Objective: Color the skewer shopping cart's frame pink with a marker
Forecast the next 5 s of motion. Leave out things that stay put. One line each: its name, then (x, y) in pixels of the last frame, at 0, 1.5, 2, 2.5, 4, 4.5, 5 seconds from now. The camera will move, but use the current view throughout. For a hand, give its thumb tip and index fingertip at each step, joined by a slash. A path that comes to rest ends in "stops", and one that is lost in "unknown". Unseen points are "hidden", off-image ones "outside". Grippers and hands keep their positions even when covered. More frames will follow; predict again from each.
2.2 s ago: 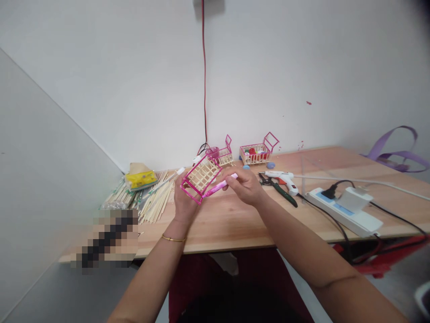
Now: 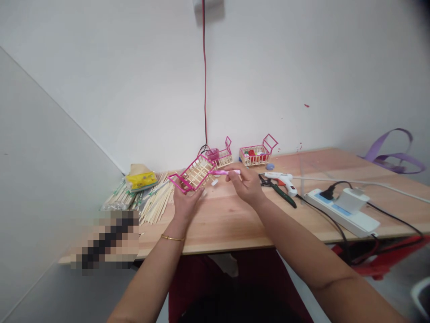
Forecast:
skewer shopping cart with pink rim and white wheels: (195, 175) (203, 177) (204, 183) (205, 183) (204, 195) (206, 199) (211, 185)
pink and white marker: (224, 172) (225, 164) (225, 166) (226, 166) (227, 166) (219, 166) (231, 157)
left hand: (203, 187)/(188, 174) (205, 188)/(194, 178) (190, 182)/(191, 182) (188, 180)/(184, 178) (194, 185)/(192, 181) (195, 187)/(191, 184) (189, 183)/(189, 185)
right hand: (230, 172)/(225, 171) (224, 174)/(220, 170) (222, 177)/(219, 172) (223, 177)/(220, 171) (224, 175)/(222, 170) (219, 180)/(217, 175) (225, 171)/(229, 165)

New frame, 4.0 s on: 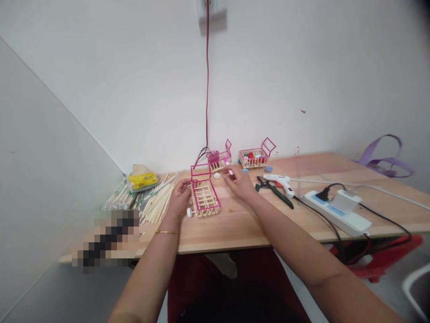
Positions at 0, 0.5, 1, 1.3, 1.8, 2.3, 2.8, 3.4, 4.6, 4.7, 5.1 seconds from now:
skewer shopping cart with pink rim and white wheels: (205, 196) (207, 199) (212, 185) (216, 183) (216, 182) (214, 178) (210, 179) (210, 180) (218, 178) (220, 177) (227, 172)
pink and white marker: (228, 168) (220, 167) (232, 159) (229, 165) (237, 152) (238, 152) (238, 151) (240, 152) (242, 150) (244, 149) (252, 144)
left hand: (195, 186)/(193, 182) (196, 188)/(192, 185) (190, 184)/(190, 186) (188, 183)/(189, 185) (203, 192)/(199, 190) (205, 189)/(204, 189) (206, 191)/(205, 190) (207, 193)/(205, 189) (217, 199)/(212, 178) (217, 198)/(213, 177) (221, 193)/(218, 172)
right hand: (225, 176)/(223, 172) (220, 180)/(218, 175) (225, 172)/(230, 167) (224, 175)/(227, 171) (222, 176)/(231, 160) (218, 181)/(232, 160) (218, 184)/(235, 163) (221, 180)/(237, 162) (233, 173)/(245, 157) (237, 170)/(247, 156) (246, 164)/(256, 152)

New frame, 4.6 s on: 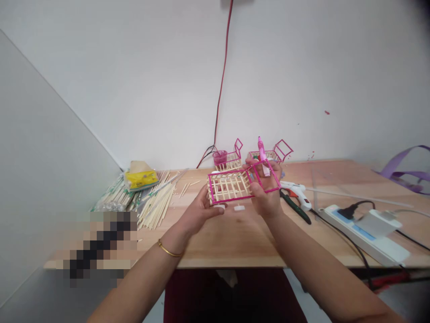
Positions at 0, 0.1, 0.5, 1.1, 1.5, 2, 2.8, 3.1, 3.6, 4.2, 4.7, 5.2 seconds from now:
skewer shopping cart with pink rim and white wheels: (230, 187) (232, 185) (241, 181) (239, 181) (237, 185) (236, 185) (225, 178) (211, 171) (194, 165) (196, 166) (203, 168) (213, 174)
pink and white marker: (263, 155) (265, 155) (276, 149) (272, 150) (267, 152) (264, 154) (270, 152) (262, 161) (244, 171) (226, 150) (224, 152) (222, 154)
left hand: (227, 211)/(220, 183) (227, 209)/(222, 182) (232, 203)/(228, 178) (226, 195)/(227, 181) (225, 193)/(223, 184) (228, 197)/(223, 187) (220, 190)/(216, 183) (207, 179)/(204, 175) (193, 176)/(190, 173) (195, 176)/(193, 172) (199, 179)/(196, 172) (207, 185)/(205, 177)
right hand: (250, 183)/(264, 164) (255, 180)/(266, 162) (268, 173)/(279, 159) (263, 173)/(274, 160) (261, 175)/(269, 162) (259, 173)/(267, 162) (260, 170)/(270, 156) (265, 164)/(263, 159) (251, 169)/(245, 166) (229, 148)/(227, 145) (224, 155)/(225, 156) (227, 184)/(234, 148)

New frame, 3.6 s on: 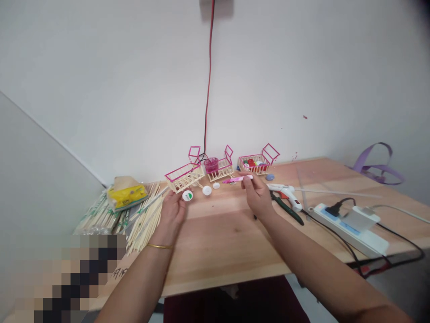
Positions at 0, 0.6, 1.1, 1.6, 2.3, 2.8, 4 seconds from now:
skewer shopping cart with pink rim and white wheels: (186, 177) (188, 178) (196, 180) (207, 186) (223, 203) (223, 200) (215, 191)
pink and white marker: (237, 179) (218, 159) (216, 161) stops
left hand: (186, 189)/(183, 186) (188, 189)/(185, 184) (192, 192)/(188, 184) (202, 198)/(199, 190) (206, 194)/(208, 196) (208, 200)/(208, 198) (208, 200)/(204, 192)
right hand: (245, 178)/(238, 175) (221, 158)/(218, 154) (216, 164)/(216, 164) (222, 196)/(226, 157) unknown

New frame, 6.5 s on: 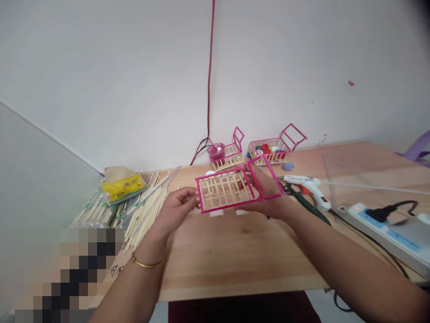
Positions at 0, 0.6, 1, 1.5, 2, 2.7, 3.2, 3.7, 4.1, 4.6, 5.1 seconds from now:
skewer shopping cart with pink rim and white wheels: (226, 190) (226, 190) (227, 190) (228, 192) (228, 193) (226, 193) (225, 196) (223, 199) (224, 197) stops
left hand: (203, 198)/(204, 198) (201, 199)/(201, 199) (205, 201)/(205, 201) (205, 203)/(204, 203) (203, 203)/(205, 200) (206, 207)/(207, 207) (207, 210)/(207, 209) unknown

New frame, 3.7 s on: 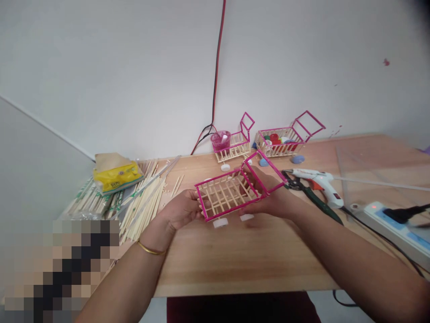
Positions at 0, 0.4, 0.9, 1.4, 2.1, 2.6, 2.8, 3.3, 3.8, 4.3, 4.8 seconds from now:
skewer shopping cart with pink rim and white wheels: (227, 193) (228, 191) (228, 189) stops

